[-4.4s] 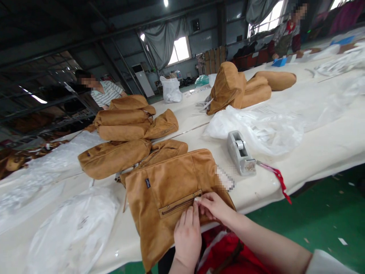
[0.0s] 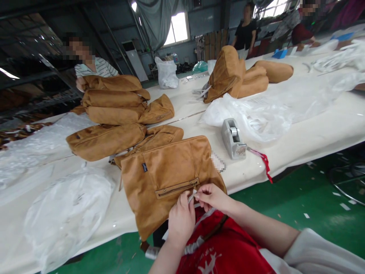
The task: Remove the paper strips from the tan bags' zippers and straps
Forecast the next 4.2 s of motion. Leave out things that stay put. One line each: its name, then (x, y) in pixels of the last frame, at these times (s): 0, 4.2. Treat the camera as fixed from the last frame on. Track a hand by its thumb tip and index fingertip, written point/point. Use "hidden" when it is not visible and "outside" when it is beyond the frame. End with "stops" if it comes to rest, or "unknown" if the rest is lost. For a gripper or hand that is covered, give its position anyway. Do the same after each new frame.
tan suede shoulder bag: (169, 178) (104, 82)
tan suede shoulder bag: (157, 137) (182, 135)
left hand: (193, 202)/(192, 198) (106, 195)/(124, 189)
right hand: (193, 196)/(197, 201) (180, 68)/(175, 72)

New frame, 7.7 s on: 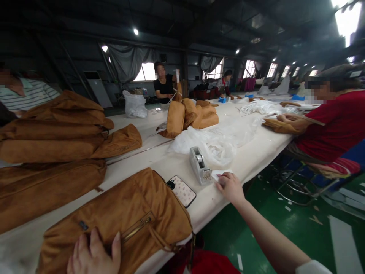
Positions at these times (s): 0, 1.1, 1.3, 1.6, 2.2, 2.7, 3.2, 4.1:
tan suede shoulder bag: (120, 221) (118, 230) (118, 230) (118, 230) (118, 230) (116, 232) (115, 235) (122, 228)
white paper strip: (219, 175) (226, 171) (207, 173) (149, 255) outside outside outside outside
right hand: (220, 179)/(221, 177) (226, 174)/(222, 170) (209, 194)/(203, 185) outside outside (140, 271)/(143, 269) (141, 238)/(145, 239) (138, 255)/(148, 266)

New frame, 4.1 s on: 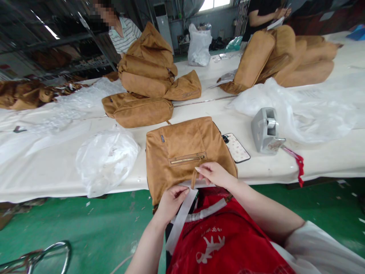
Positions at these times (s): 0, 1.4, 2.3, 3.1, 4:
tan suede shoulder bag: (187, 151) (188, 147) stops
white paper strip: (181, 217) (190, 191) (189, 183) stops
left hand: (190, 192)/(191, 192) (195, 170)/(192, 172) (196, 164)/(194, 164) (197, 163)/(196, 165) (200, 165)/(197, 164)
right hand: (195, 171)/(199, 181) (208, 163)/(200, 156) (207, 165)/(200, 156) (207, 165)/(200, 162) (206, 162)/(203, 160)

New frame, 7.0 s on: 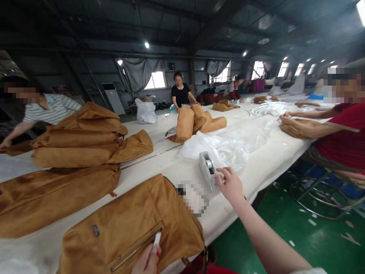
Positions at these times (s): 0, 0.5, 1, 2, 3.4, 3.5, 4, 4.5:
tan suede shoulder bag: (134, 228) (135, 228) (135, 229) (133, 235) (136, 234) stops
white paper strip: (157, 241) (157, 240) (157, 240) outside (161, 249) (161, 252) outside outside
right hand: (217, 176)/(216, 174) (219, 182)/(220, 186) (221, 185)/(222, 191) (162, 254)/(162, 262) (156, 260)/(168, 266) (158, 266)/(166, 270) (158, 266)/(164, 273) (156, 258)/(168, 266)

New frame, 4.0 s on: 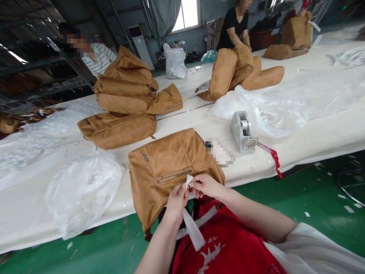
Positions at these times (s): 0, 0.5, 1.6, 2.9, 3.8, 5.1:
tan suede shoulder bag: (171, 165) (171, 165) (169, 166) (160, 148) (164, 150) (163, 150)
white paper strip: (190, 221) (187, 213) (189, 203) (183, 194) stops
left hand: (186, 184)/(186, 191) (193, 189)/(195, 200) (127, 199)/(127, 191) (187, 165)/(188, 153) (187, 164)/(191, 156) (194, 171)/(198, 172)
right hand: (187, 186)/(191, 191) (186, 181)/(194, 188) (205, 165)/(208, 173) (196, 167)/(196, 168) (211, 172)/(209, 179) (200, 165)/(199, 162)

